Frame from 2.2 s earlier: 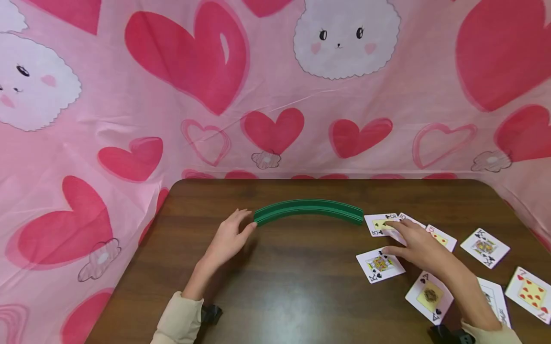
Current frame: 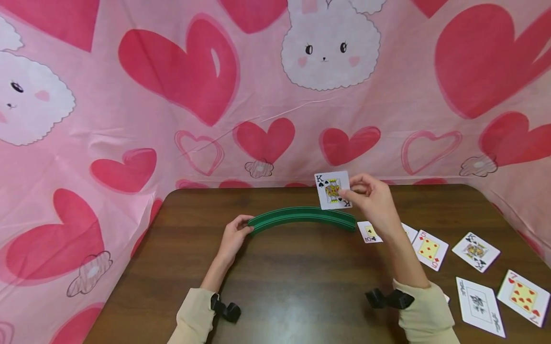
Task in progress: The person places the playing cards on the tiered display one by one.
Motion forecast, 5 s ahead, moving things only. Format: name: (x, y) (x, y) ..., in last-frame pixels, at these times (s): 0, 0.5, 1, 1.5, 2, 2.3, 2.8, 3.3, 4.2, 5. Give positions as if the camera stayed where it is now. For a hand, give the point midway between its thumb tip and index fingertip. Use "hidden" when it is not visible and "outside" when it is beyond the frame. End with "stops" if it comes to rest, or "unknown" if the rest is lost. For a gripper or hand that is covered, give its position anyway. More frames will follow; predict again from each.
king of spades playing card: (333, 190) (325, 183) (316, 178) (306, 174) (299, 174) (294, 174) (289, 175) (284, 178) (281, 181) (278, 185)
right hand: (344, 188) (336, 181) (326, 174) (318, 171) (312, 170) (308, 169) (301, 168) (296, 172) (293, 175) (289, 179)

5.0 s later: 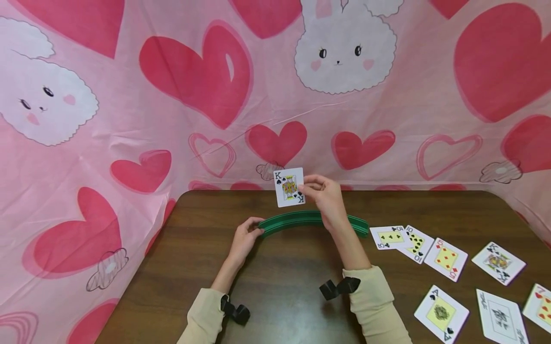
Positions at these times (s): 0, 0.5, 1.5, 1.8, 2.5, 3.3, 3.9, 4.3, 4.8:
king of spades playing card: (289, 187) (287, 189) (284, 192) (283, 194) (278, 198) (270, 209) (267, 211) stops
right hand: (300, 182) (298, 183) (293, 187) (292, 188) (287, 194) (278, 206) (275, 210) stops

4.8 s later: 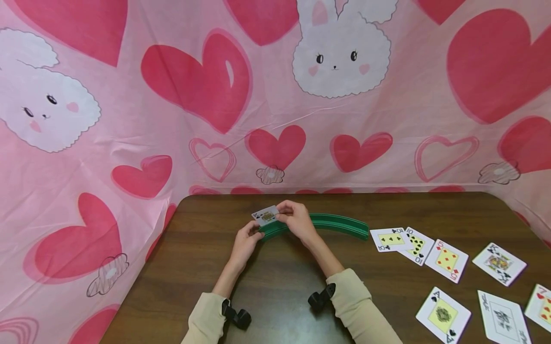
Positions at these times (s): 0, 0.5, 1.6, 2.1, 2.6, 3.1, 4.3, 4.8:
right hand: (274, 215) (275, 214) (323, 197) (358, 199) (397, 208) (415, 219) (413, 230) (406, 235)

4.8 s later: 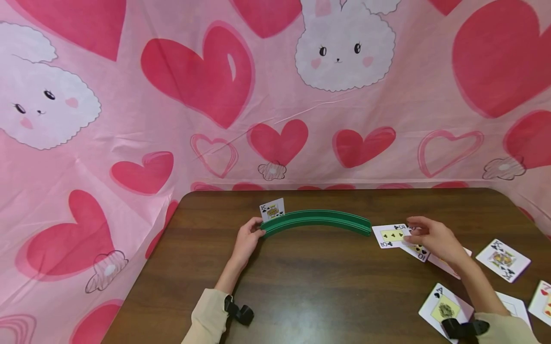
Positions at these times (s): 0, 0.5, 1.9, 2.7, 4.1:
five of clubs playing card: (393, 235) (389, 238) (395, 237) (401, 225) (364, 196)
right hand: (409, 232) (400, 241) (408, 239) (412, 233) (368, 200)

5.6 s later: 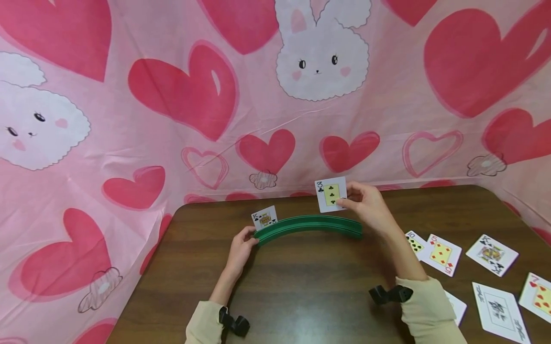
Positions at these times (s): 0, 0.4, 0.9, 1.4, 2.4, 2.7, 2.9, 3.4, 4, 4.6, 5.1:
five of clubs playing card: (331, 194) (319, 194) (300, 195) (286, 192) (278, 210) (275, 215) (274, 218) (273, 224) stops
right hand: (338, 197) (327, 197) (308, 196) (295, 191) (286, 202) (282, 209) (281, 212) (279, 218) (279, 221) (280, 221) (297, 217)

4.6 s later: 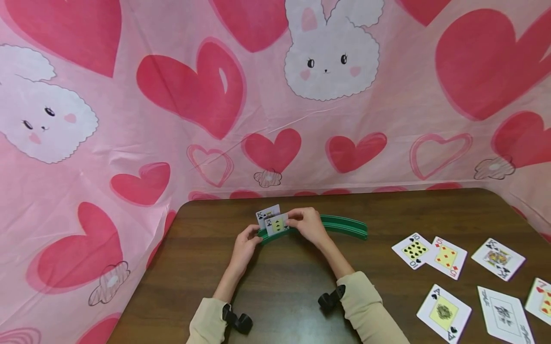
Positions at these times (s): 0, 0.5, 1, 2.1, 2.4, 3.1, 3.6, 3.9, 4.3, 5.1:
ten of spades playing card: (413, 250) (413, 250) (413, 250) (413, 250) (414, 252) (414, 251) (413, 251) (413, 251) (414, 248) (423, 226)
right hand: (285, 220) (301, 217) (343, 215) (421, 235) (418, 242) (417, 243) (418, 242) (419, 242) (422, 242) (429, 219)

